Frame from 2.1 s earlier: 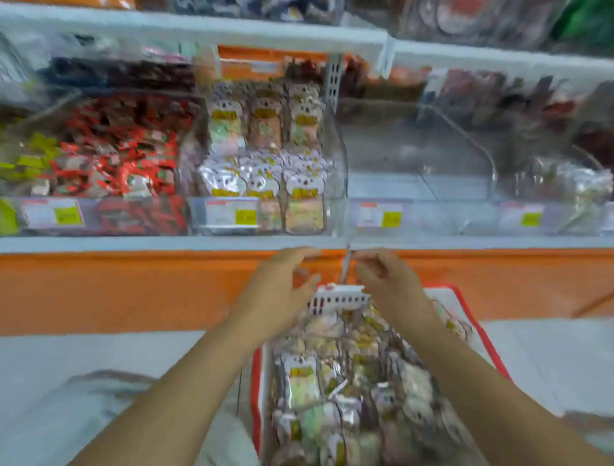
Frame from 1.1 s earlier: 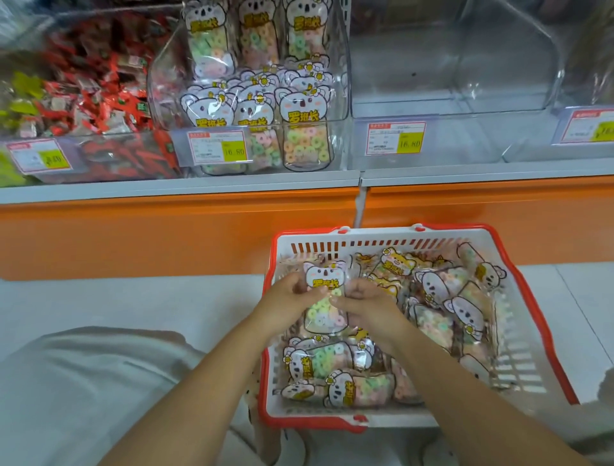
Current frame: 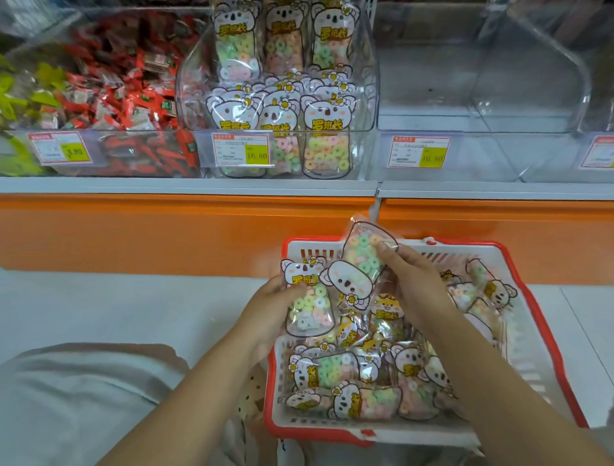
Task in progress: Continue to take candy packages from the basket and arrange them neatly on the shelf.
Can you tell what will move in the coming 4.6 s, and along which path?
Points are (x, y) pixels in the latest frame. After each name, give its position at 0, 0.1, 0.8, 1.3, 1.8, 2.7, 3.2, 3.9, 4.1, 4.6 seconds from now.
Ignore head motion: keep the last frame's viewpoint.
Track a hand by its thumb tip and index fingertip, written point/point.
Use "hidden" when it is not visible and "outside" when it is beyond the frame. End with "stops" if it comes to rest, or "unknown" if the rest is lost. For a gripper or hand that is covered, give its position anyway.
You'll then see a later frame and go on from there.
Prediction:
koala candy package: (307, 297) (314, 300) (297, 277) (308, 278) (284, 243) hidden hidden hidden hidden hidden
koala candy package: (359, 261) (356, 265) (323, 289) (331, 291) (317, 251) (285, 39) (279, 39) stops
left hand: (307, 285)/(308, 286) (309, 280)/(312, 281) (318, 284)/(311, 274) (326, 273)/(320, 274) (312, 224)/(316, 221) (186, 66)/(171, 39) (184, 69)/(177, 43) (196, 61)/(196, 23) (309, 170)/(324, 151) (360, 305)/(365, 298)
right hand: (378, 246)/(373, 260) (374, 250)/(369, 265) (361, 310)/(337, 298) (340, 290)/(354, 300) (311, 244)/(311, 219) (264, 26)/(290, 30) (261, 32)/(302, 17) (316, 54)/(312, 34) (371, 175)/(359, 166) (442, 325)/(409, 306)

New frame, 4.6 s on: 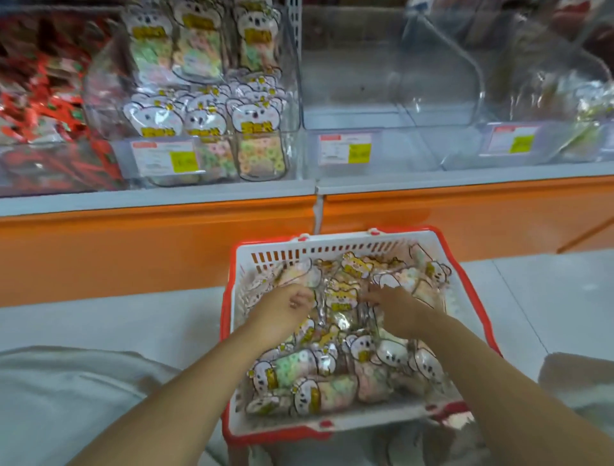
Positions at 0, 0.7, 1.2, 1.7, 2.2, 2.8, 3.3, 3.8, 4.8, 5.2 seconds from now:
koala candy package: hidden (366, 291) (320, 302) (313, 290) (330, 300) (306, 256) hidden hidden hidden hidden
koala candy package: hidden hidden hidden (373, 328) (343, 310) (322, 260) (263, 94) (274, 47) (255, 44) (258, 47)
left hand: (312, 302)/(317, 293) (358, 296)/(347, 296) (320, 294)/(328, 298) (300, 282)/(312, 285) (355, 316)/(321, 282) (325, 264)/(303, 227) (156, 57)/(126, 12) (98, 73)/(71, 35) (89, 68)/(72, 20) (313, 208)/(330, 196)
right hand: (389, 310)/(360, 295) (386, 289)/(403, 289) (382, 313)/(366, 302) (380, 320)/(382, 306) (348, 284)/(358, 275) (316, 249)/(327, 230) (218, 55)/(249, 62) (258, 37)/(269, 23) (254, 57)/(234, 37) (396, 214)/(377, 211)

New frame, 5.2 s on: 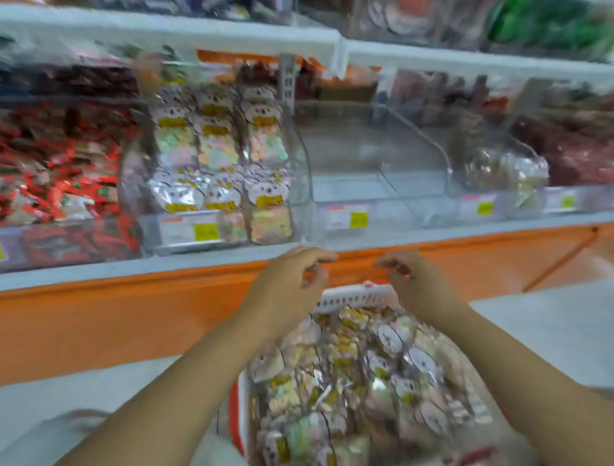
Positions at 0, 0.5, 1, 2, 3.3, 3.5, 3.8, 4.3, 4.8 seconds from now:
koala candy package: hidden hidden hidden (379, 361) (371, 329) (358, 327) (337, 310) (212, 145) (155, 123)
koala candy package: hidden hidden hidden (419, 415) (381, 342) (365, 334) (342, 312) (224, 148) (159, 134)
left hand: (328, 271)/(342, 260) (394, 362)/(398, 351) (390, 367)/(387, 352) (372, 345)/(375, 352) (401, 345)/(350, 321) (382, 327)/(347, 309) (339, 298)/(324, 279) (148, 151)/(126, 125) (134, 169)/(114, 139)
right hand: (395, 272)/(378, 269) (444, 369)/(409, 335) (423, 359)/(424, 338) (429, 396)/(428, 377) (374, 353)/(388, 329) (370, 337)/(376, 308) (341, 317)/(335, 293) (223, 155)/(236, 152) (158, 136)/(193, 129)

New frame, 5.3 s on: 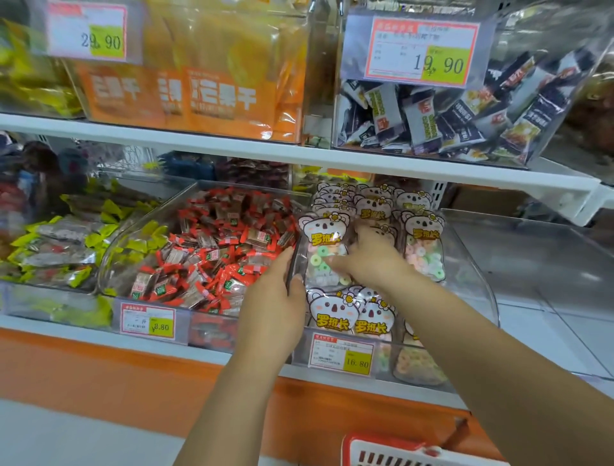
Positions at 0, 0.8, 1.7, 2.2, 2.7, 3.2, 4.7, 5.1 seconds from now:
koala candy package: (326, 251) (329, 271) (330, 254) (326, 251) (333, 256) stops
left hand: (295, 271)/(293, 238) (305, 273)/(292, 236) (299, 277)/(290, 236) (299, 278)/(290, 238) (315, 285)/(318, 246) outside outside outside
right hand: (323, 256)/(341, 237) (418, 279)/(402, 221) (324, 244)/(356, 242) (320, 244)/(359, 228) (390, 267)/(399, 253) outside outside outside

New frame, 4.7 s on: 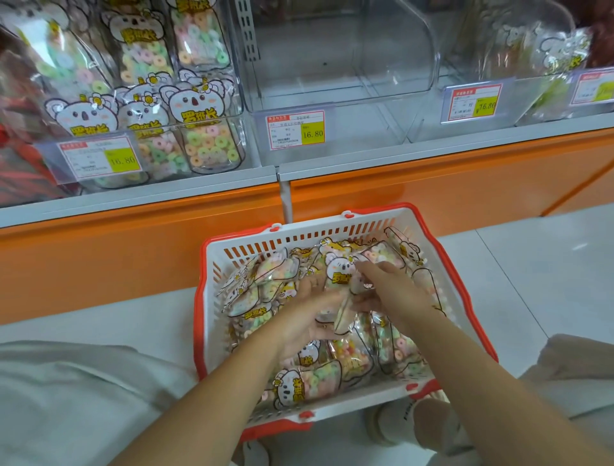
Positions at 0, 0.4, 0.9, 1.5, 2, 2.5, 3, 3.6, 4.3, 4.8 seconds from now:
koala candy package: (336, 281) (316, 265) (313, 269) (317, 264) (304, 263) (269, 230) hidden hidden hidden hidden
koala candy package: (351, 300) (334, 290) (348, 271) (326, 275) (323, 272) (285, 240) (118, 8) (127, 33) (129, 43) (125, 33)
left hand: (348, 299)/(332, 282) (333, 298)/(316, 270) (312, 268)/(312, 263) (339, 283)/(310, 260) (330, 283)/(304, 259) (276, 234)/(275, 214) outside outside stops
right hand: (355, 261)/(354, 272) (344, 267)/(348, 277) (360, 243)/(371, 255) (335, 245)/(344, 263) (332, 260)/(337, 276) (286, 248)/(285, 235) (117, 27)/outside (115, 41)/(154, 18) (138, 61)/(163, 40) (146, 53)/(155, 34)

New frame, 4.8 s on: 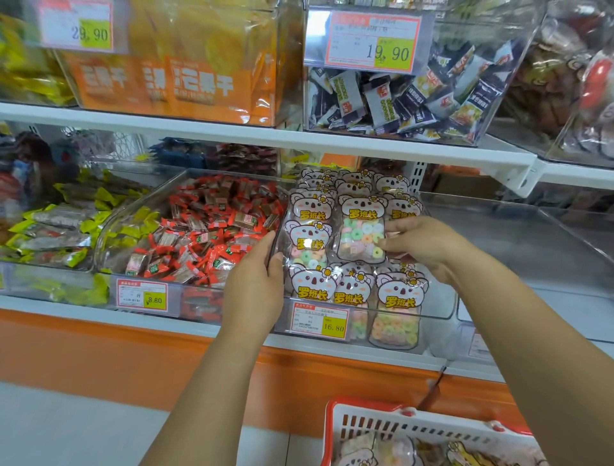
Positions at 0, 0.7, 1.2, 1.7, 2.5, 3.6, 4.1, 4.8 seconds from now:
koala candy package: (362, 230) (352, 241) stops
koala candy package: hidden hidden hidden hidden outside outside outside (418, 245)
left hand: (275, 249)/(275, 228) (283, 250)/(277, 219) outside/(453, 460) outside outside outside outside/(445, 464) (377, 247)/(366, 219)
right hand: (376, 248)/(377, 230) (406, 248)/(405, 222) outside outside outside outside outside (417, 221)/(417, 217)

